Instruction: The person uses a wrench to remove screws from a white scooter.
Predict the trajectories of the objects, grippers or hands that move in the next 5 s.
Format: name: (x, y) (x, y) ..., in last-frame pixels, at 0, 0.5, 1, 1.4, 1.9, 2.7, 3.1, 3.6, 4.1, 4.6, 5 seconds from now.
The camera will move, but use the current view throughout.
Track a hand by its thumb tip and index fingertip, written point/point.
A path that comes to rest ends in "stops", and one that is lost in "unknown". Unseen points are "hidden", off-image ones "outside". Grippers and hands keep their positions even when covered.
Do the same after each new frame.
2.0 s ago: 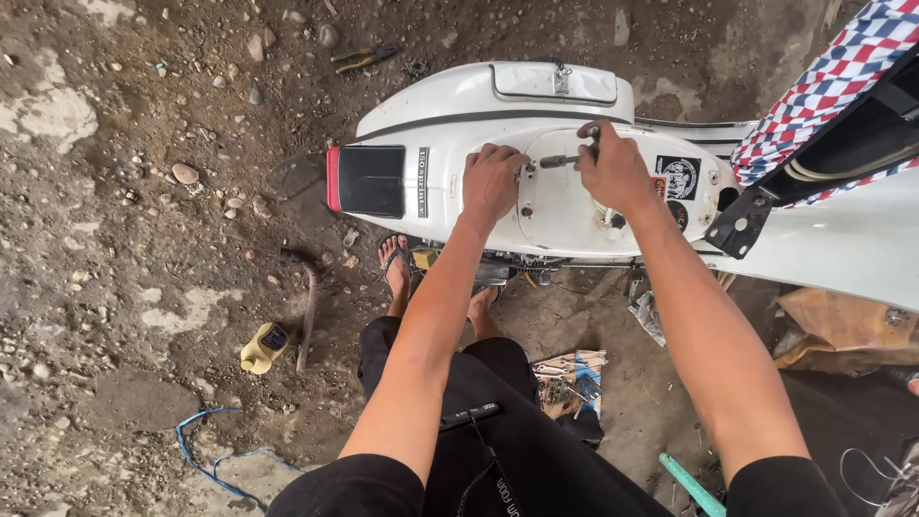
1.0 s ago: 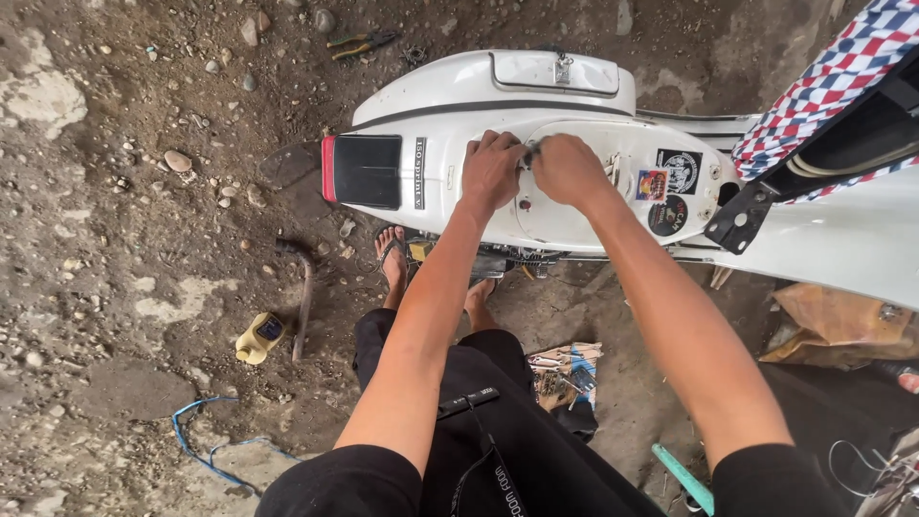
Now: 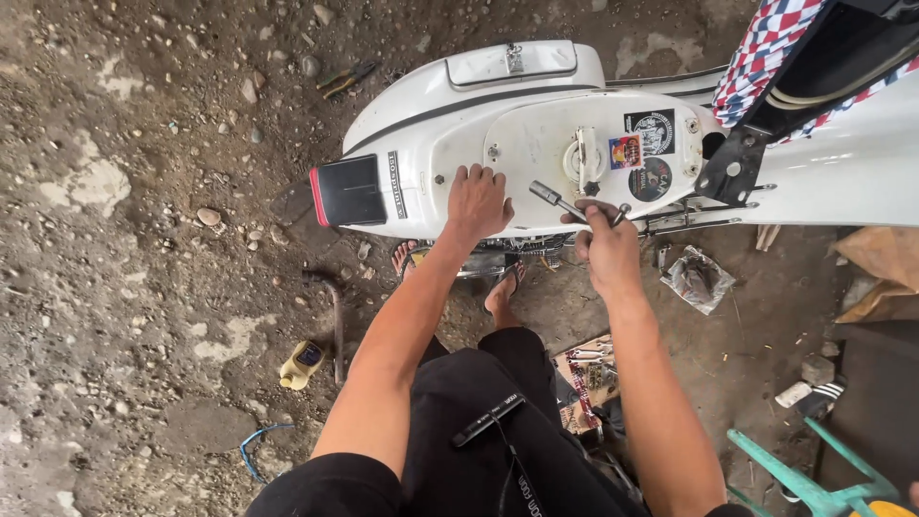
T-handle socket wrench: (572, 210) (586, 224) (684, 306) (644, 362) (679, 393) (572, 376) (570, 375) (574, 383) (574, 383) hidden hidden
silver combination wrench: hidden hidden hidden hidden hidden (580, 357) (580, 357) (571, 366) (579, 366) (645, 342) (613, 300)
left hand: (509, 203)/(494, 192) (500, 197)/(488, 200) (492, 201)/(486, 193) (487, 207)/(487, 195) (597, 323)/(594, 310) (580, 325)/(576, 323) (562, 322)/(561, 322) (555, 312)/(554, 314) (553, 314)/(548, 313) (649, 321)/(626, 324) (585, 275)/(573, 277)
right hand: (592, 210)/(577, 205) (603, 231)/(593, 223) (689, 322)/(687, 313) (640, 357)/(640, 350) (643, 377)/(632, 376) (561, 369)/(558, 374) (563, 355)/(562, 364) (557, 365)/(554, 377) (562, 361)/(561, 367) (630, 355)/(630, 347) (608, 316)/(608, 299)

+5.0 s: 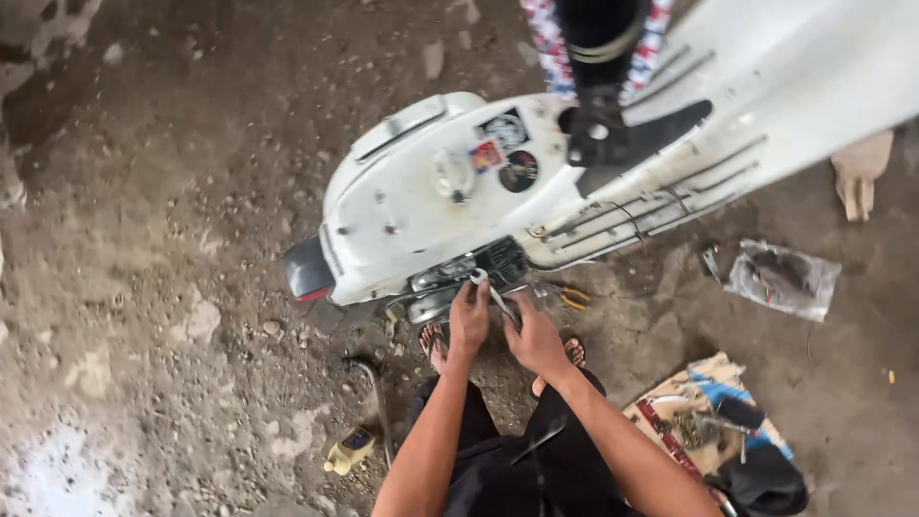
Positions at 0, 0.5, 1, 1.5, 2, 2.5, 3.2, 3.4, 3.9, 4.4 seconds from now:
silver combination wrench: (498, 299) (385, 208) (400, 200) (405, 188) (403, 170) (392, 151) (343, 203) (344, 205) (356, 204) (356, 220)
left hand: (480, 284)/(483, 291) (352, 245)/(359, 239) (367, 214)/(357, 204) (387, 195)/(368, 181) (387, 187)/(368, 179) (374, 189)/(368, 178) (290, 200)/(303, 201) (322, 186)/(327, 186) (374, 192)/(374, 190) (374, 196)/(371, 195)
right hand: (502, 318)/(502, 300) (393, 224)/(395, 216) (406, 206)/(411, 206) (410, 190)/(422, 185) (408, 158)/(413, 153) (379, 134)/(384, 119) (311, 221)/(310, 213) (314, 229)/(318, 222) (320, 229)/(327, 241) (340, 257)/(341, 250)

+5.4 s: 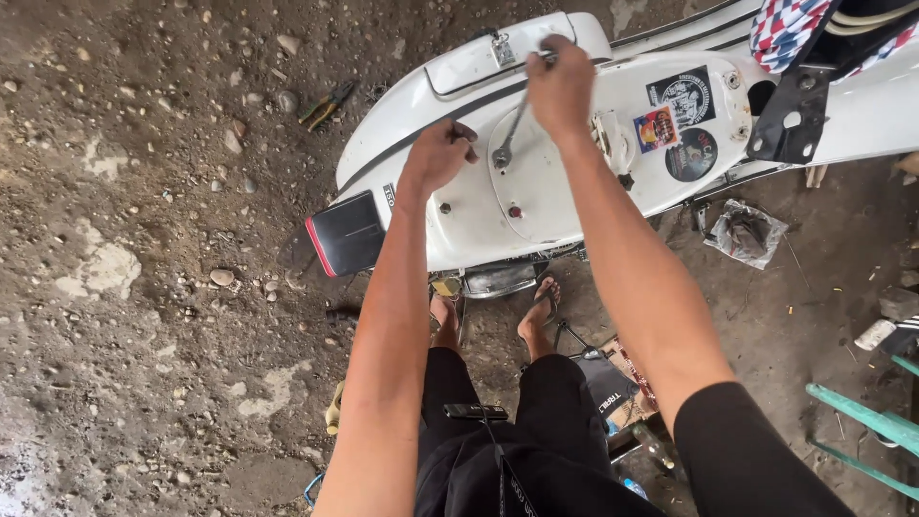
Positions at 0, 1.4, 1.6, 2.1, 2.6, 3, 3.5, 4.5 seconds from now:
silver combination wrench: (521, 111) (494, 212) (533, 206) (546, 134) (458, 122) (460, 187) (463, 197) (551, 187)
left hand: (457, 145)/(474, 143) (492, 174)/(491, 164) (488, 164)/(485, 155) (468, 138)/(475, 143) (426, 142)/(436, 140) (422, 139)/(417, 143) (494, 178)/(488, 166) (472, 156)/(462, 144)
right hand: (529, 56)/(539, 40) (469, 269)/(468, 254) (547, 250)/(553, 217) (579, 97)/(593, 86) (424, 95)/(426, 84) (403, 215)/(406, 205) (422, 240)/(416, 231) (586, 209)/(608, 190)

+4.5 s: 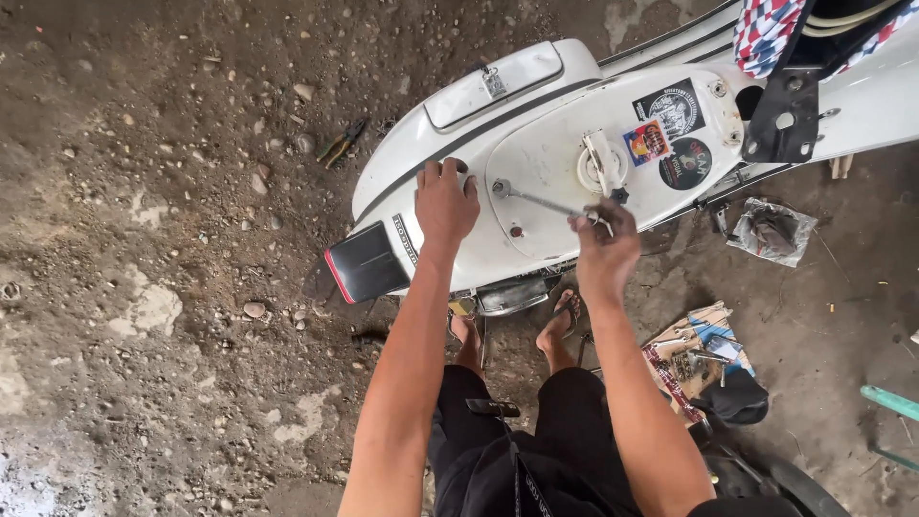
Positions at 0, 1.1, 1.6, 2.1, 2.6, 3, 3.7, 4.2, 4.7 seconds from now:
silver combination wrench: (546, 204) (457, 161) (465, 189) (482, 211) (515, 220) (545, 173) (468, 200) (543, 182) (573, 171)
left hand: (470, 180)/(460, 171) (439, 218)/(437, 208) (442, 216)/(431, 209) (441, 219)/(432, 207) (437, 214)/(432, 205) (438, 216)/(433, 207) (459, 210)/(435, 209) (440, 215)/(433, 204) (473, 227)/(462, 219)
right hand: (582, 222)/(601, 203) (407, 155)/(411, 137) (411, 205)/(410, 189) (441, 251)/(439, 244) (518, 260)/(509, 246) (587, 158)/(599, 149) (418, 222)/(419, 208) (493, 198)/(520, 186) (502, 189)/(507, 185)

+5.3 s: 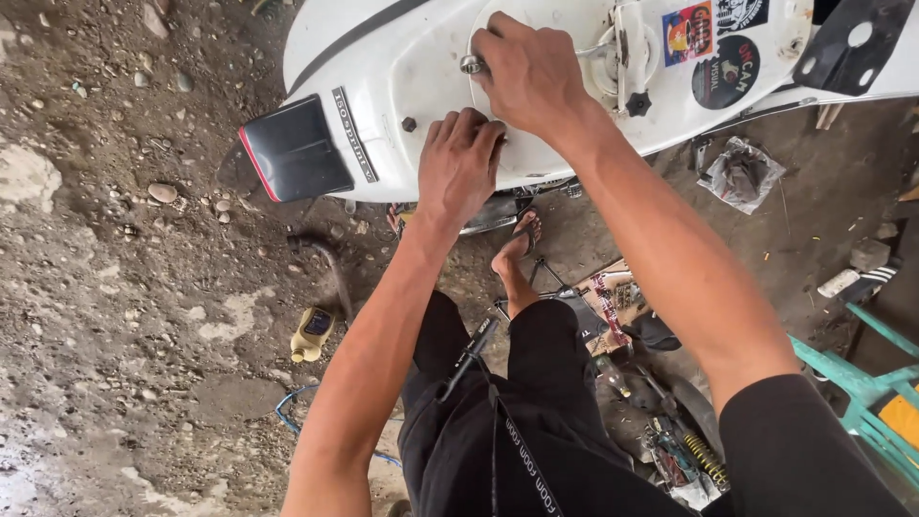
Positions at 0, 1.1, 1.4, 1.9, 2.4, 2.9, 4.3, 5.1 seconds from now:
silver combination wrench: (586, 53) (540, 67) (673, 186) (740, 281) (791, 270) (730, 287) (622, 306) (657, 331)
silver bolt: (470, 65) (517, 48) (633, 188) (732, 273) hidden hidden hidden hidden
reddish-brown screw: (498, 138) (443, 154) (520, 200) (712, 269) (757, 253) hidden hidden hidden
left hand: (498, 138)/(496, 130) (464, 153)/(456, 140) (547, 201)/(545, 179) (731, 270)/(724, 264) (776, 261)/(769, 256) (748, 244)/(749, 239) (726, 300)/(727, 289) (704, 252)/(684, 252)
right hand: (473, 78)/(488, 60) (512, 67)/(511, 55) (623, 177)/(628, 166) (732, 277)/(732, 273) (775, 262)/(772, 263) (719, 274)/(716, 276) (629, 294)/(638, 297) (670, 262)/(685, 249)

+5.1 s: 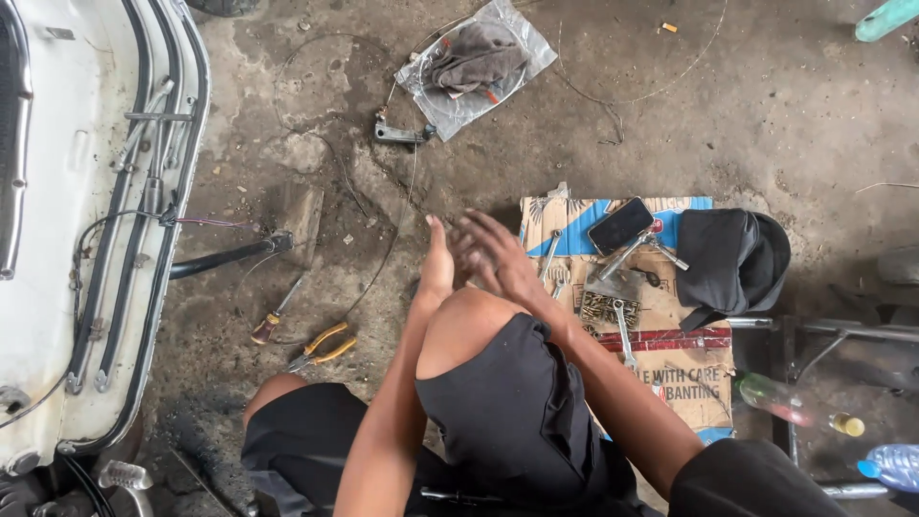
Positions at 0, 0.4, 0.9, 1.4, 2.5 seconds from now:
left hand: (437, 205)/(470, 221) (423, 227)/(463, 225) (416, 240)/(457, 238) (420, 193)/(447, 191) outside
right hand: (475, 254)/(460, 219) (480, 246)/(470, 217) (467, 252)/(454, 224) (509, 186)/(509, 179) (681, 59)/(665, 89)

